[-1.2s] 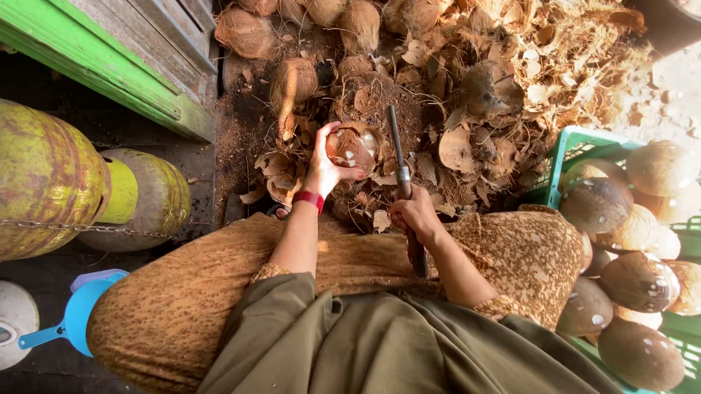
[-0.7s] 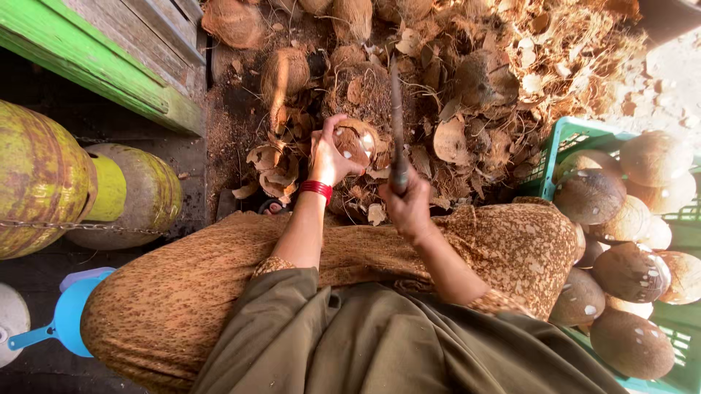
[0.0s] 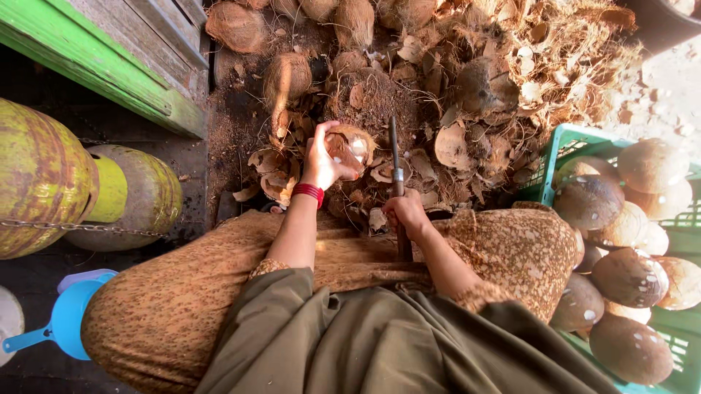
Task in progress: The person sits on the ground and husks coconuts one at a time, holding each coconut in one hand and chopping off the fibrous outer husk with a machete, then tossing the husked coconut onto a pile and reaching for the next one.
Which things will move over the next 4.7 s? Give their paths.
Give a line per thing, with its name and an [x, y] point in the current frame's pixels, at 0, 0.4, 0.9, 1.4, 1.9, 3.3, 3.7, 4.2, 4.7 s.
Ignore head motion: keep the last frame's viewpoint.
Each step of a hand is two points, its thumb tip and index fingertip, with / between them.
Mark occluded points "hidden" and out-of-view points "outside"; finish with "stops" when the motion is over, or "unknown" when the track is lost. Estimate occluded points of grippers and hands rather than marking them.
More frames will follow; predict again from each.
partly shelled brown coconut: [349, 149] [354, 148] [351, 145] [350, 146] [363, 152] [351, 155] [355, 152] [350, 151] [356, 152]
machete with wooden handle: [398, 178] [387, 177] [399, 166] [390, 184] [396, 146] [383, 188] [401, 162] [398, 182] [398, 180]
left hand: [363, 175]/[343, 123] [361, 175]/[341, 124] [368, 168]/[335, 120] [369, 170]/[336, 119] [387, 170]/[366, 122] [366, 180]/[343, 132] [373, 175]/[344, 127] [367, 175]/[336, 128] [363, 179]/[350, 128]
right hand: [383, 205]/[387, 201] [380, 203]/[385, 200] [389, 199]/[396, 194] [382, 214]/[388, 211] [393, 190]/[395, 186] [379, 213]/[384, 212] [387, 201]/[395, 198] [385, 207]/[391, 205] [383, 208]/[387, 203]

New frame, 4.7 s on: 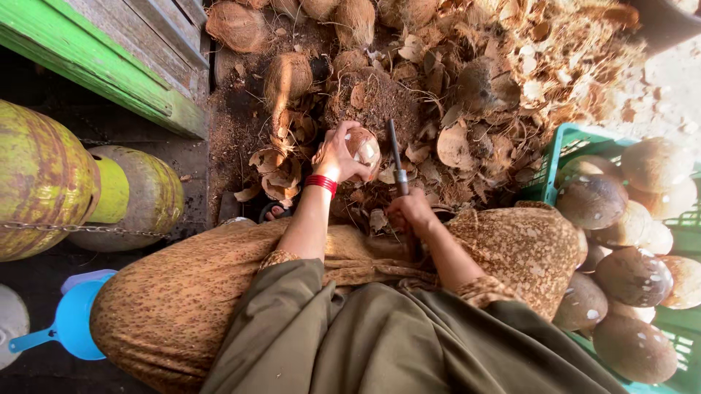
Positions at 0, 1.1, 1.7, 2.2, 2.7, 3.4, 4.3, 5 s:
machete with wooden handle: [401, 178] [391, 182] [398, 181] [395, 155] [395, 152] [393, 164] [396, 173] [395, 156]
left hand: [365, 177]/[352, 126] [366, 174]/[341, 123] [369, 176]/[354, 128] [373, 175]/[345, 129] [376, 170]/[341, 125] [374, 168]/[333, 135] [373, 174]/[342, 127] [366, 174]/[338, 126]
right hand: [386, 206]/[390, 201] [380, 209]/[389, 208] [386, 209]/[392, 208] [390, 192]/[396, 193] [388, 195]/[391, 192] [391, 202]/[391, 197] [386, 199]/[393, 197] [385, 196]/[393, 195]

